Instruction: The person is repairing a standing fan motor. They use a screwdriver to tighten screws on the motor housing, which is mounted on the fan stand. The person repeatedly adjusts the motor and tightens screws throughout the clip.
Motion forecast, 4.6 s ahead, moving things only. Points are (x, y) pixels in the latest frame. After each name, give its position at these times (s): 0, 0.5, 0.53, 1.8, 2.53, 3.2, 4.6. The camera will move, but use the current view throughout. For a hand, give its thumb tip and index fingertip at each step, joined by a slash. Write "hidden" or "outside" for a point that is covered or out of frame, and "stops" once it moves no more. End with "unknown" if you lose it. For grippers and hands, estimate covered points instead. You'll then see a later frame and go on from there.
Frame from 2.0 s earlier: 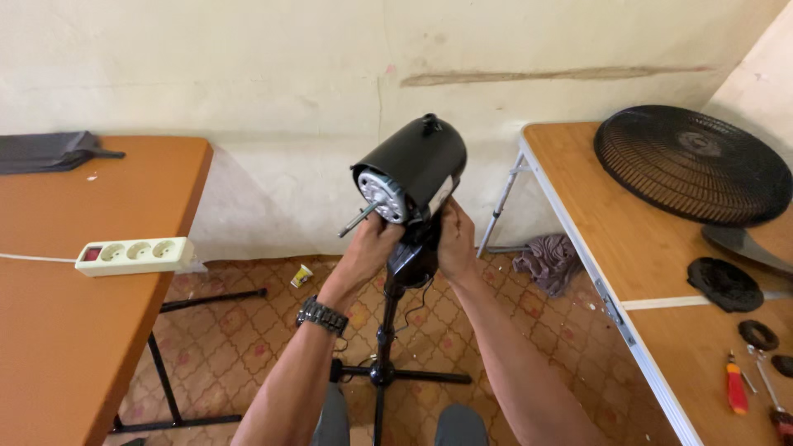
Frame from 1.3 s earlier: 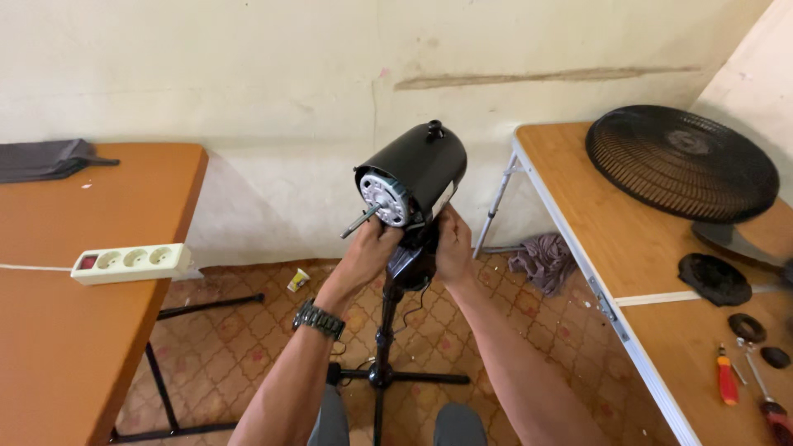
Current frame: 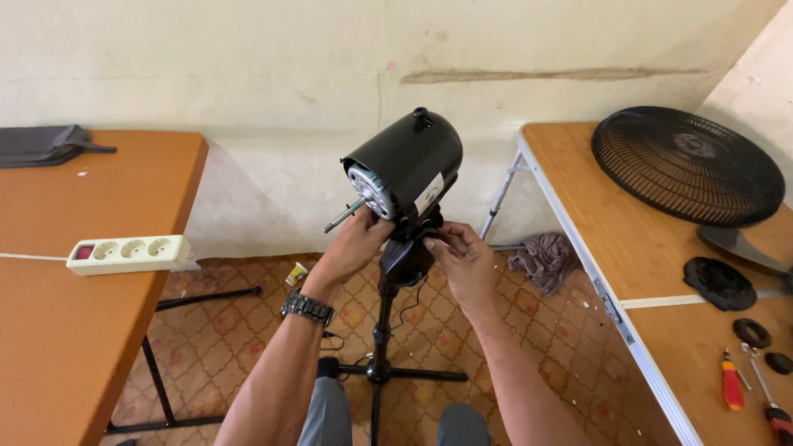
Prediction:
right hand: (430, 243)/(434, 229) (429, 244)/(432, 231) (428, 243)/(431, 231) (423, 250)/(427, 236) (424, 242)/(424, 231) (391, 214)/(401, 111) (405, 235)/(422, 212)

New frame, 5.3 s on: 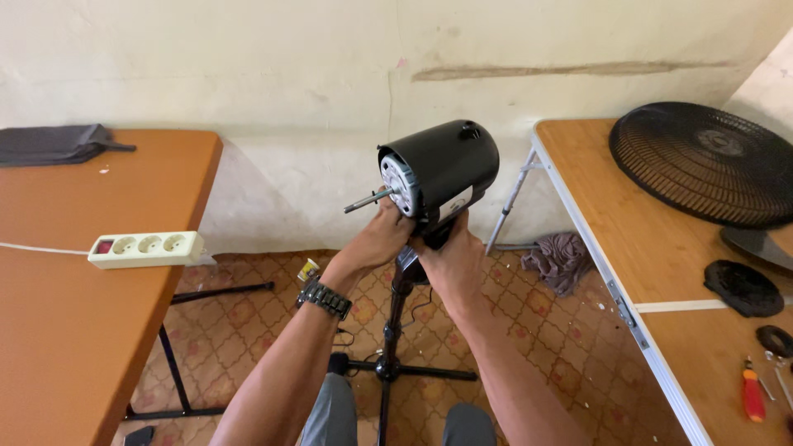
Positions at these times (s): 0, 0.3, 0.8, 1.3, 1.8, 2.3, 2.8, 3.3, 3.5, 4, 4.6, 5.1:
left hand: (407, 219)/(405, 199) (407, 218)/(410, 204) (397, 209)/(408, 195) (410, 232)/(403, 193) (406, 230)/(401, 194) (414, 233)/(397, 200) (421, 231)/(406, 192) (422, 234)/(405, 196) (419, 234)/(408, 202) (422, 230)/(405, 192) (431, 223)/(408, 201) (412, 239)/(394, 204)
right hand: (411, 235)/(445, 211) (414, 233)/(445, 214) (407, 233)/(438, 221) (410, 234)/(437, 223) (447, 220)/(437, 208) (454, 204)/(434, 202) (458, 204)/(439, 202) (458, 206)/(440, 203) (454, 209)/(436, 210) (459, 205)/(439, 205) (464, 204)/(443, 201) (453, 209)/(447, 207)

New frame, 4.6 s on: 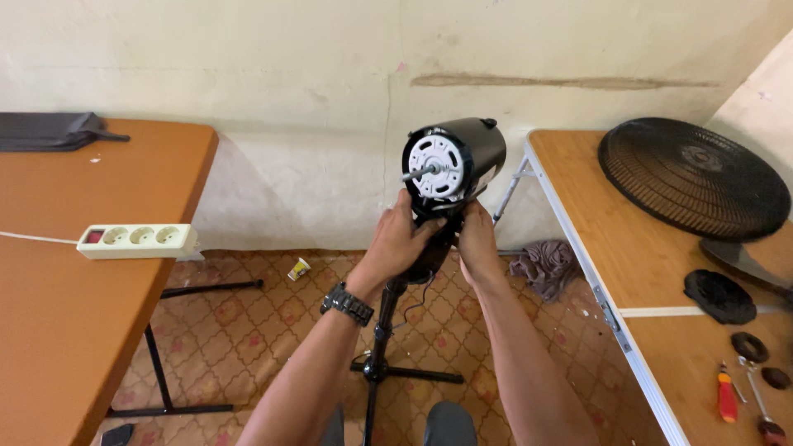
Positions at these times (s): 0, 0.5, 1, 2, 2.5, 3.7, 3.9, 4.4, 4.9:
black standing fan with bare motor head: (450, 178) (432, 185) (409, 192) (418, 189) (425, 193) (448, 195) (455, 201) (455, 198) (439, 194)
left hand: (438, 221)/(417, 199) (419, 236)/(403, 202) (412, 243)/(402, 223) (420, 241)/(410, 223) (425, 243)/(416, 221) (434, 249)/(432, 225) (434, 249)/(434, 219) (444, 249)/(435, 214) (436, 249)/(426, 218)
right hand: (469, 205)/(449, 202) (460, 209)/(453, 207) (443, 215)/(443, 209) (451, 217)/(452, 224) (452, 216)/(448, 221) (467, 231)/(453, 229) (464, 234)/(445, 233) (472, 232)/(453, 231) (466, 223)/(453, 217)

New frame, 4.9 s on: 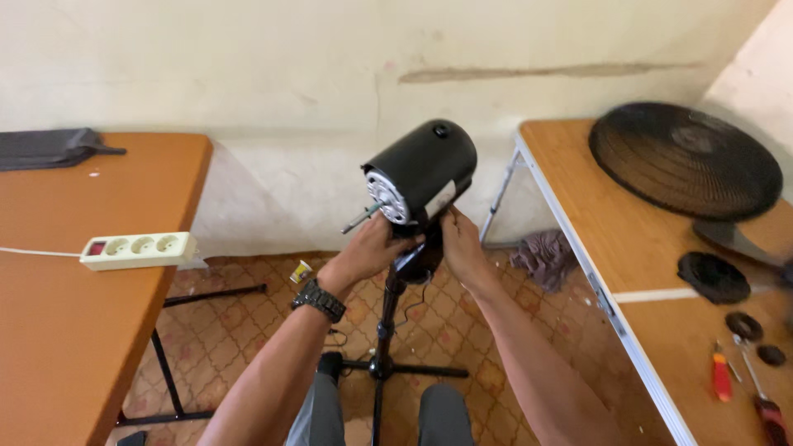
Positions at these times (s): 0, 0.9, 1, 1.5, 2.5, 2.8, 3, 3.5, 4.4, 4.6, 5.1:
black standing fan with bare motor head: (420, 186) (383, 191) (390, 191) (415, 179) (400, 192) (401, 191) (402, 195) (413, 189) (407, 188) (405, 188) (398, 190)
left hand: (419, 239)/(408, 210) (418, 247)/(406, 220) (417, 246)/(404, 217) (419, 234)/(410, 203) (437, 238)/(423, 222) (438, 237)/(424, 220) (442, 236)/(429, 217) (441, 240)/(428, 217) (429, 240)/(414, 211) stops
right hand: (448, 213)/(437, 208) (425, 201)/(409, 194) (426, 201)/(415, 186) (437, 202)/(415, 199) (441, 207)/(424, 197) (441, 206)/(433, 202) (444, 203)/(435, 198) (448, 213)/(439, 200) (442, 223)/(436, 234) (438, 225)/(426, 227) (431, 245)/(424, 224)

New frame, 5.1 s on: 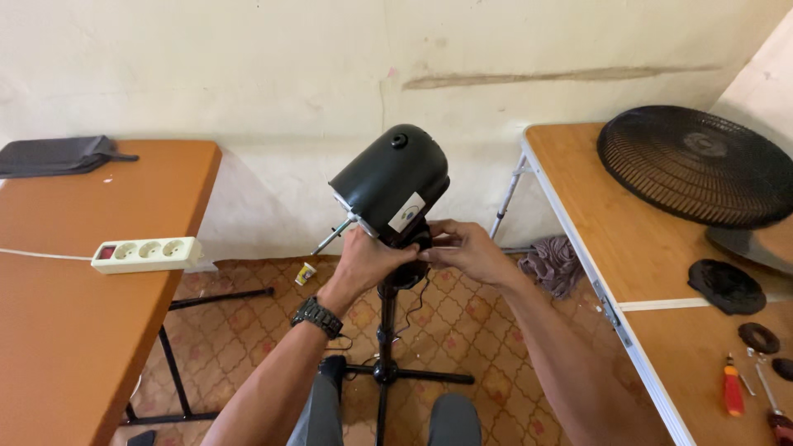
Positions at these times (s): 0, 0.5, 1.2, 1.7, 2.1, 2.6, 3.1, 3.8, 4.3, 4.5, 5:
black standing fan with bare motor head: (393, 196) (390, 193) (390, 194) (384, 194) (386, 194) (387, 198) (383, 194) (406, 199) (408, 203) (400, 202) (396, 200)
left hand: (418, 248)/(405, 219) (415, 248)/(403, 223) (416, 249)/(404, 226) (413, 247)/(398, 221) (413, 251)/(401, 219) (419, 245)/(399, 207) (414, 245)/(403, 221) (394, 270)/(405, 244) (377, 275)/(395, 256) stops
right hand: (426, 251)/(421, 229) (421, 251)/(422, 234) (423, 250)/(422, 240) (431, 238)/(432, 202) (427, 196)/(440, 141) (360, 185)/(384, 140) (442, 185)/(416, 184) (446, 255)/(430, 253) (431, 280)/(429, 274) (430, 278)/(426, 266) (401, 292)/(417, 246)

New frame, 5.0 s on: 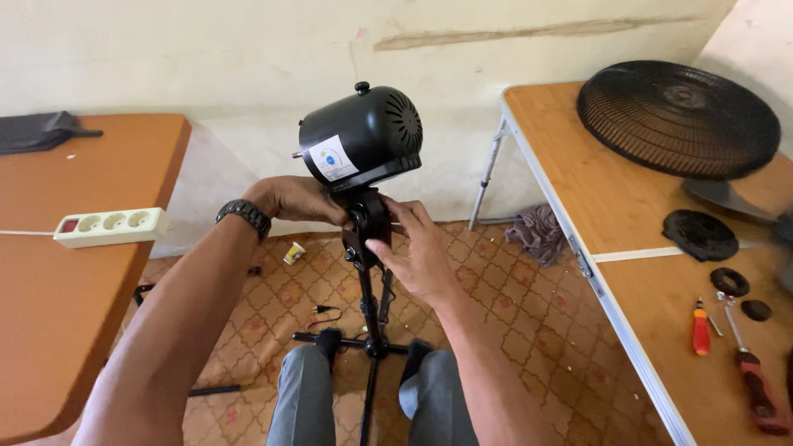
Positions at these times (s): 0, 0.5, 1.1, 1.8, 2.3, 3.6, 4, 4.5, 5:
black standing fan with bare motor head: (361, 152) (348, 148) (328, 155) (318, 158) (330, 150) (336, 158) (342, 161) (335, 153) (335, 157)
large screwdriver with dark red and black handle: (746, 358) (746, 358) (746, 358) (746, 358) (746, 358) (746, 358) (746, 358) (757, 343) (787, 338)
left hand: (344, 229)/(362, 219) (326, 220)/(350, 192) (306, 225)/(329, 194) (291, 223)/(310, 199) (303, 219)/(327, 193) (322, 225)/(334, 197) (328, 226)/(332, 204) (327, 217)/(331, 197) (323, 217)/(328, 195)
right hand: (367, 243)/(382, 197) (341, 239)/(366, 196) (311, 243)/(333, 198) (318, 236)/(329, 200) (325, 224)/(341, 187) (338, 238)/(346, 198) (429, 271)/(449, 236) (739, 342)/(751, 335) (770, 344)/outside

